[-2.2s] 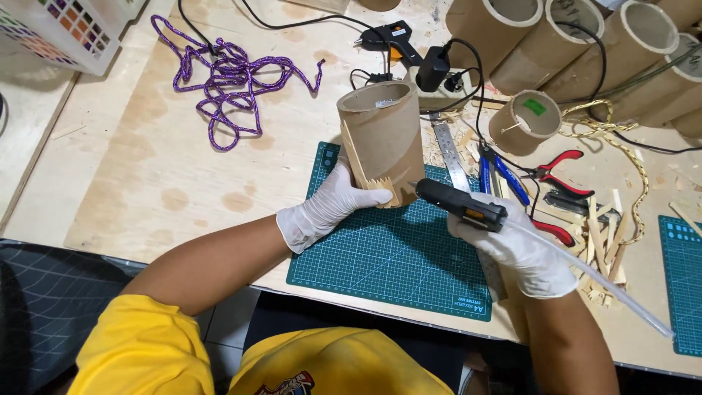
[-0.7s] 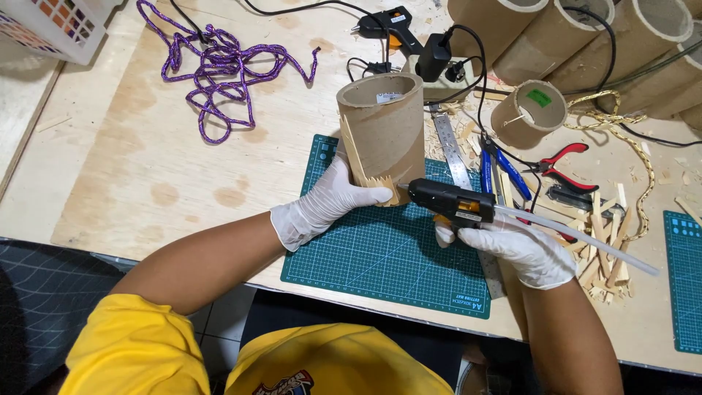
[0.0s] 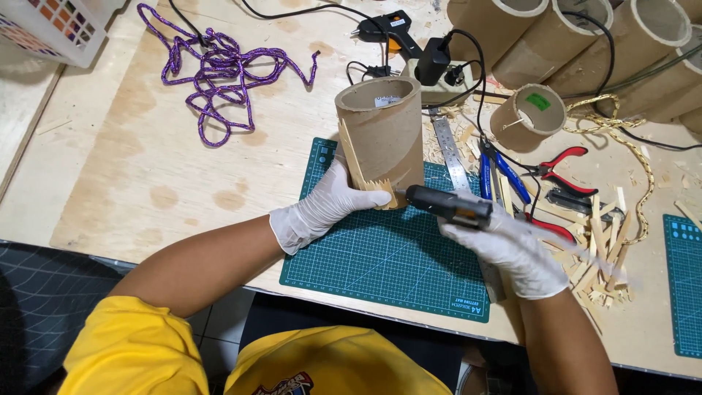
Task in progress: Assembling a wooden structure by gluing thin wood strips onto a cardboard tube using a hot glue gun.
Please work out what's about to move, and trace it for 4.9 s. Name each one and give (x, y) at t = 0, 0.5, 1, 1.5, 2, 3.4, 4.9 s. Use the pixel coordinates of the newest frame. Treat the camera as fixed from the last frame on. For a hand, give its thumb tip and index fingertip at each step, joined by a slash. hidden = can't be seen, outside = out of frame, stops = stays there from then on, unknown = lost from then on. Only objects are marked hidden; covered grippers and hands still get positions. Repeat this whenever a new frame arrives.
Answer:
black hot glue gun with long glue stick: (451, 206) (454, 206) (450, 208) (449, 209) (448, 210) (450, 211) (439, 221)
right hand: (458, 208)/(446, 202) (448, 230)/(443, 206) (443, 225)/(443, 203) (461, 221)/(443, 211) (436, 225)/(433, 216) (438, 223)/(441, 213) (441, 230)/(439, 213)

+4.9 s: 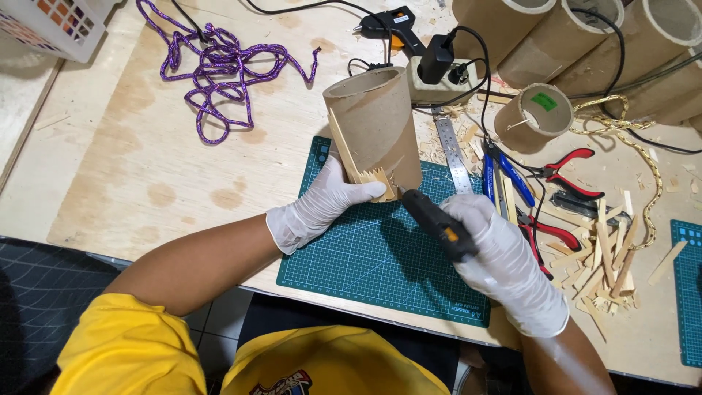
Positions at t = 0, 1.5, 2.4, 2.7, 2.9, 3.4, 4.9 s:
large cardboard tube with wood strips: (374, 133) (370, 128) (369, 130) (368, 134) (370, 134) (370, 135) (386, 142)
black hot glue gun with long glue stick: (440, 225) (565, 115) stops
left hand: (384, 191)/(359, 130) (384, 186)/(367, 126) (387, 188)/(368, 123) (383, 191)/(374, 142) (380, 188)/(365, 131) (381, 190)/(365, 132) (393, 202)/(370, 130)
right hand: (442, 234)/(440, 217) (600, 188)/(617, 173) (613, 254)/(627, 241) (619, 251)/(628, 238) (622, 252)/(628, 239) (670, 258)/(693, 238) (430, 192)/(471, 111)

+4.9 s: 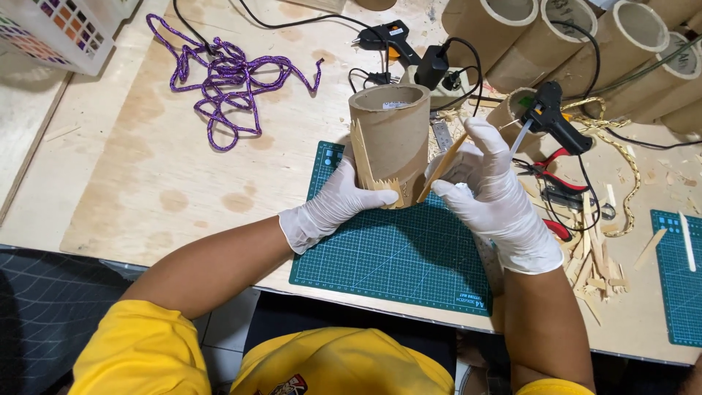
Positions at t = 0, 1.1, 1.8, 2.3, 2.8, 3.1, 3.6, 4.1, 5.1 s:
large cardboard tube with wood strips: (391, 144) (399, 148) (400, 148) (401, 149) (403, 150) (404, 151) (391, 141) (395, 142) (387, 135)
long pointed wood strip: (442, 167) (416, 169) (417, 169) (415, 170) (417, 170) (417, 171) (401, 155) (405, 157) (412, 142)
left hand: (399, 199)/(375, 133) (405, 207)/(375, 131) (408, 207)/(377, 131) (408, 208)/(376, 134) (409, 210)/(378, 137) (410, 210)/(378, 136) (406, 192)/(376, 128) (406, 198)/(377, 133) (399, 195)/(366, 129)
right hand: (437, 186)/(473, 111) (411, 187)/(417, 133) (414, 182)/(415, 126) (411, 182)/(414, 127) (412, 186)/(419, 128) (415, 186)/(415, 136) (413, 186)/(413, 151) (414, 183)/(405, 149) (432, 169)/(425, 130)

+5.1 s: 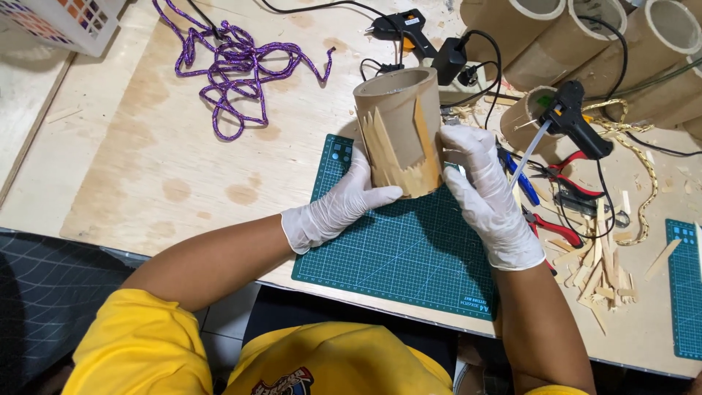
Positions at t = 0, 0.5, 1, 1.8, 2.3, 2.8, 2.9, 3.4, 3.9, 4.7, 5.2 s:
large cardboard tube with wood strips: (399, 132) (431, 124) (403, 129) (386, 148) (383, 141) (384, 142) (384, 140) (384, 134) (386, 140) stops
black hot glue gun with long glue stick: (571, 117) (571, 117) (571, 117) (571, 117) (571, 117) (571, 117) (571, 117) (582, 112) (579, 118) (446, 191) (442, 189)
long pointed wood strip: (426, 140) (471, 126) (430, 140) (377, 184) (383, 160) (386, 160) (384, 158) (376, 151) (387, 158) (394, 160) (394, 162)
left hand: (409, 195)/(377, 124) (409, 212)/(384, 127) (404, 185)/(372, 107) (384, 192)/(390, 137) (391, 163)/(378, 122) (396, 156)/(377, 118) (399, 156)/(380, 117) (383, 156)/(373, 113) (389, 161)/(385, 124) (399, 169)/(382, 126) (401, 170)/(383, 122)
right hand: (446, 171)/(441, 129) (457, 151)/(460, 101) (437, 177)/(446, 124) (406, 209)/(400, 197) (406, 202)/(402, 169) (402, 199)/(399, 164) (403, 198)/(399, 163) (584, 135)/(585, 109) (574, 155)/(574, 129) (433, 216)/(429, 212) (431, 205)/(428, 196)

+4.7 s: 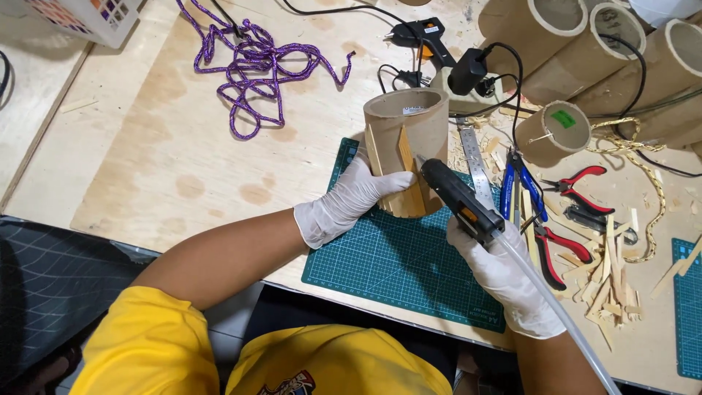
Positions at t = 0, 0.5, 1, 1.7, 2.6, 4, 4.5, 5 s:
black hot glue gun with long glue stick: (463, 202) (460, 200) (461, 201) (461, 205) (464, 215) (463, 242) (597, 187) (590, 131)
long pointed wood strip: (411, 168) (412, 170) (413, 170) (415, 171) (412, 170) (403, 162) stops
left hand: (418, 178)/(400, 134) (420, 179)/(401, 130) (421, 180)/(401, 129) (421, 180)/(403, 131) (417, 179)/(397, 131) (408, 172)/(393, 135) (406, 168)/(396, 126) (406, 165)/(396, 121)
right hand: (449, 226)/(444, 222) (449, 215)/(445, 206) (444, 218)/(444, 205) (444, 231)/(443, 217) (448, 240)/(448, 221) (457, 270)/(456, 251) (580, 220)/(588, 174) (589, 159)/(615, 123)

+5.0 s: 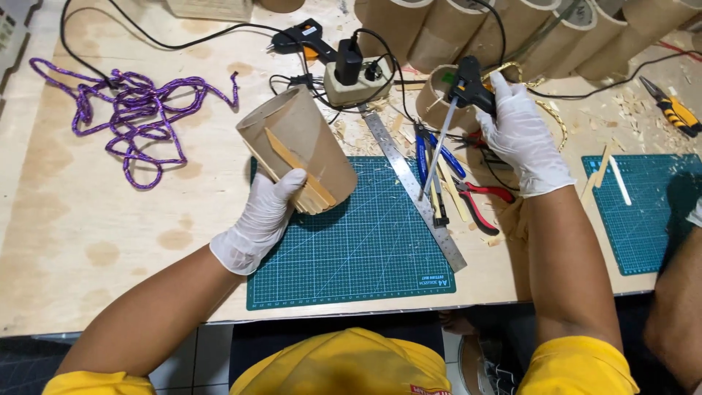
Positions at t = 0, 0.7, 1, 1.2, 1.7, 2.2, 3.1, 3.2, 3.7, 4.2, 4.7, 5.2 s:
large cardboard tube with wood strips: (297, 149) (298, 148) (299, 151) (300, 155) (302, 157) stops
long pointed wood strip: (298, 165) (292, 164) (297, 168) (303, 170) (309, 168) (318, 174) (314, 174) (314, 175) (319, 177) (319, 176) (316, 173) (314, 173)
shorter pointed wood strip: hidden hidden hidden hidden (351, 171) (334, 167) (321, 179) (321, 178) (320, 178) (318, 177) (323, 176) (323, 176)
left hand: (300, 170)/(288, 130) (301, 169)/(288, 132) (302, 175)/(291, 136) (303, 176)/(298, 139) (317, 178)/(298, 145) (324, 184)/(298, 141) (313, 182)/(300, 140) (314, 183)/(301, 141) (318, 185)/(302, 143) (317, 185)/(301, 143) (313, 182)/(299, 141) (312, 182)/(300, 140)
right hand: (481, 111)/(491, 73) (545, 212)/(548, 197) (559, 216)/(557, 200) (563, 196)/(562, 185) (353, 179)/(347, 157) (329, 167)/(326, 113) (322, 174)/(313, 139) (324, 172)/(311, 139) (319, 174)/(307, 141) (315, 174)/(306, 132) (338, 187)/(318, 157) (336, 188)/(318, 157)

